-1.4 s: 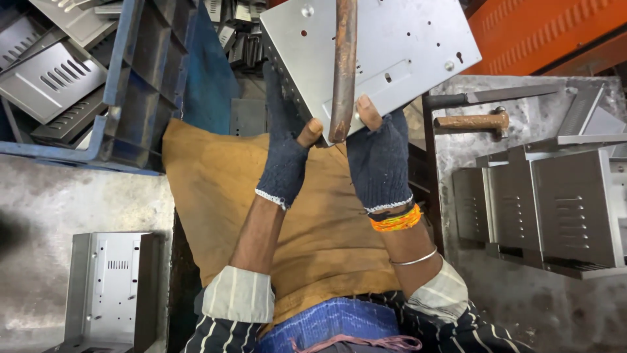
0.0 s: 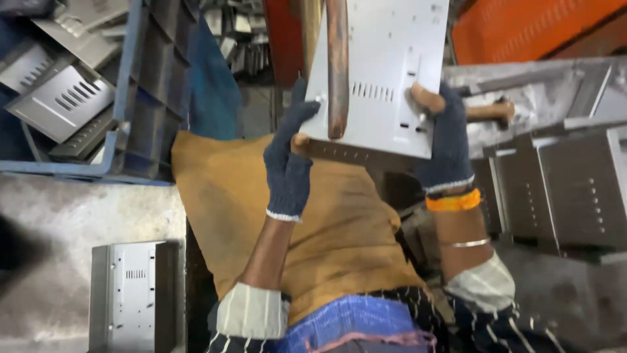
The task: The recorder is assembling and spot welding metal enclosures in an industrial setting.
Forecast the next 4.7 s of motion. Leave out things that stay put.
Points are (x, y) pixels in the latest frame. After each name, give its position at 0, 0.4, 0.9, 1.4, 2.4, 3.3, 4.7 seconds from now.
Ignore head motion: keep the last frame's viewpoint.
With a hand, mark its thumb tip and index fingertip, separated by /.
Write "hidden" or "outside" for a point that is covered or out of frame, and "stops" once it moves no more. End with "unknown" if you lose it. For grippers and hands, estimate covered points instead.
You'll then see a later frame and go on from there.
vented sheet metal enclosure: (377, 78) (384, 76) (372, 68) (370, 60) (322, 61) (347, 134) (407, 92)
left hand: (302, 131)/(312, 109) (302, 131)/(312, 115) (303, 137)/(310, 116) (343, 144)/(313, 104) (274, 141)/(265, 119) (302, 112)/(256, 88) (264, 114)/(309, 65)
right hand: (421, 92)/(405, 76) (418, 89)/(417, 63) (413, 88)/(405, 61) (414, 66)/(401, 47) (372, 78)/(370, 50) (400, 110)/(417, 92) (358, 95)/(376, 119)

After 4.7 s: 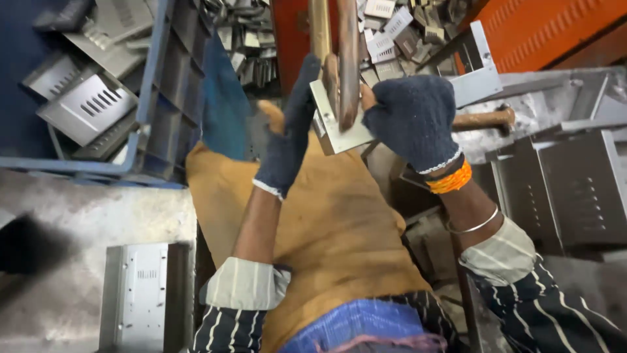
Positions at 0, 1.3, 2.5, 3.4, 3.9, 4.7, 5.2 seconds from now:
vented sheet metal enclosure: (407, 98) (258, 96) (339, 200) (587, 178) stops
vented sheet metal enclosure: (142, 296) (142, 296) (142, 296) (142, 296) (142, 296) (75, 293) (258, 100)
louvered metal end panel: (86, 108) (86, 108) (86, 108) (86, 108) (86, 108) (86, 108) (94, 92)
left hand: (270, 106)/(313, 63) (306, 108)/(296, 101) (427, 187)/(412, 196) (512, 209)/(521, 192) (238, 204)/(240, 180) (135, 286)/(118, 261) (96, 93)/(25, 49)
right hand: (359, 91)/(376, 115) (328, 138)/(347, 82) (449, 122)/(425, 154) outside (281, 206)/(284, 203) (176, 260)/(145, 243) (292, 157)/(324, 153)

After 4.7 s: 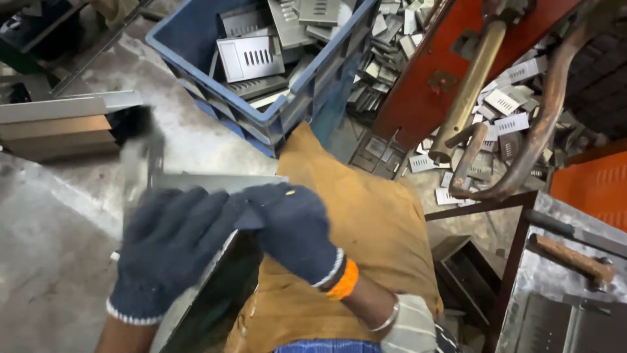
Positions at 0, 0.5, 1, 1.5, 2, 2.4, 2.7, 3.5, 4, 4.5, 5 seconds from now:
vented sheet metal enclosure: (186, 201) (395, 134) (531, 117) (603, 205) (519, 189) (516, 195) (512, 192) (553, 163) (550, 165) (547, 182) (557, 182)
louvered metal end panel: (251, 57) (259, 49) (230, 1) (345, 173) (381, 182) (412, 195) (416, 185) (458, 138) (456, 146) (474, 229) (481, 232)
left hand: (224, 225)/(233, 198) (259, 51)/outside (231, 27)/(228, 24) (327, 151)/(372, 139) (376, 169)/(403, 176) (409, 159)/(426, 174) (417, 161)/(431, 166) (483, 187)/(444, 130) (482, 191)/(447, 131) (445, 171)/(458, 152) (458, 181)/(473, 172)
right hand: (254, 222)/(246, 194) (392, 197)/(424, 212) (378, 228)/(396, 242) (622, 242)/(581, 267) (522, 227)/(517, 202) (484, 242)/(489, 222) (488, 239)/(500, 222) (538, 198)/(529, 182) (526, 200)/(525, 184) (578, 229)/(557, 200) (567, 214)/(578, 197)

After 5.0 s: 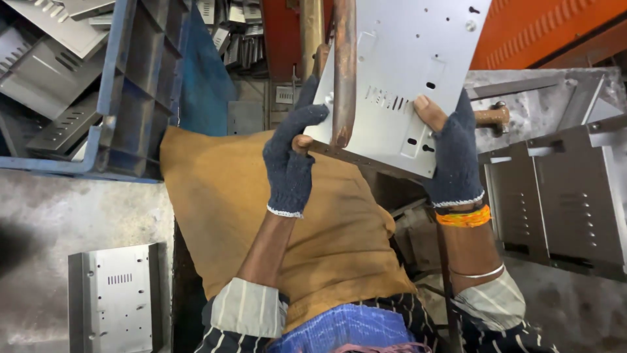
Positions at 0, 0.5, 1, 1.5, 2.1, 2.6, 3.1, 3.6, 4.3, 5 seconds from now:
vented sheet metal enclosure: (397, 78) (393, 69) (386, 64) (365, 54) (313, 53) (344, 104) (404, 109) (409, 107) (338, 184) (250, 92)
louvered metal end panel: (364, 162) (374, 160) hidden hidden hidden hidden hidden hidden (337, 185) hidden
left hand: (307, 134)/(321, 113) (310, 136)/(320, 116) (352, 150)/(327, 103) (312, 151)/(295, 108) (255, 137)/(247, 119) (313, 142)/(274, 133) (333, 152)/(307, 80) (336, 147)/(316, 76) (258, 178)/(265, 201) (318, 93)/(290, 100)
right hand: (423, 102)/(428, 77) (418, 93)/(424, 60) (424, 76)/(412, 54) (399, 74)/(386, 57) (360, 71)/(358, 47) (385, 122)/(394, 95) (365, 101)/(384, 123) (365, 97)/(388, 123) (399, 167)/(391, 157) (338, 143)/(362, 85)

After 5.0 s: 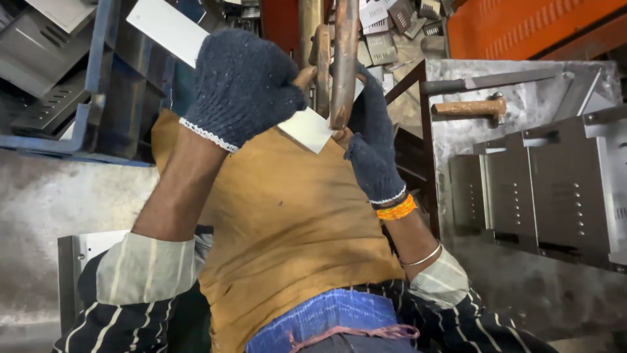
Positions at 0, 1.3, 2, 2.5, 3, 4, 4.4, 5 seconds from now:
vented sheet metal enclosure: (240, 74) outside (618, 208) stops
vented sheet metal enclosure: (86, 253) (86, 253) (86, 253) (81, 312) outside (96, 98) (322, 112) (421, 119)
louvered metal end panel: (54, 106) (54, 106) (54, 106) (54, 106) (54, 106) outside outside (267, 173)
left hand: (312, 78)/(282, 85) (609, 257)/outside (193, 185)/(197, 174) (128, 296)/(108, 299) outside outside outside/(7, 83) (255, 169)/(292, 157)
right hand: (331, 132)/(359, 73) outside (285, 200)/(274, 192) (163, 296)/(117, 281) (185, 200)/(199, 165) (228, 169)/(267, 160) (305, 145)/(336, 129) (401, 142)/(401, 115)

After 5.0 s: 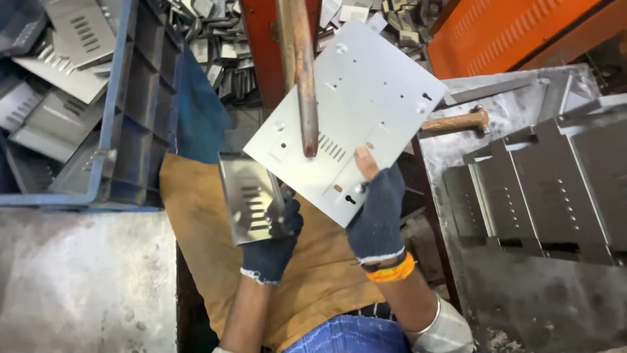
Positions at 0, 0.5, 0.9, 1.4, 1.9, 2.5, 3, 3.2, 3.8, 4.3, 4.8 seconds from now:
vented sheet metal enclosure: (345, 123) (339, 132) (335, 134) (332, 138) (326, 113) (333, 88) (334, 81) (329, 81) (323, 119) (320, 108) (339, 102)
louvered metal end panel: (255, 198) (256, 188) (278, 186) (282, 180) (269, 158) (270, 104) (277, 105) (275, 101) (302, 148) (326, 189) (342, 179)
left hand: (242, 196)/(275, 180) (251, 194)/(274, 181) (279, 186)/(295, 178) (253, 164)/(288, 151) (307, 198)/(248, 142) (303, 145)/(252, 98) (302, 144)/(258, 97) (301, 146)/(257, 91) (160, 115)/(180, 92) (260, 164)/(271, 129) (283, 149)/(298, 137)
right hand: (365, 152)/(364, 129) (346, 182)/(360, 155) (344, 183)/(354, 155) (341, 181)/(347, 154) (342, 159)/(344, 137) (345, 121)/(341, 107) (345, 121)/(346, 102) (346, 123)/(348, 106) (362, 163)/(351, 129) (375, 132)/(363, 110) (380, 123)/(383, 100)

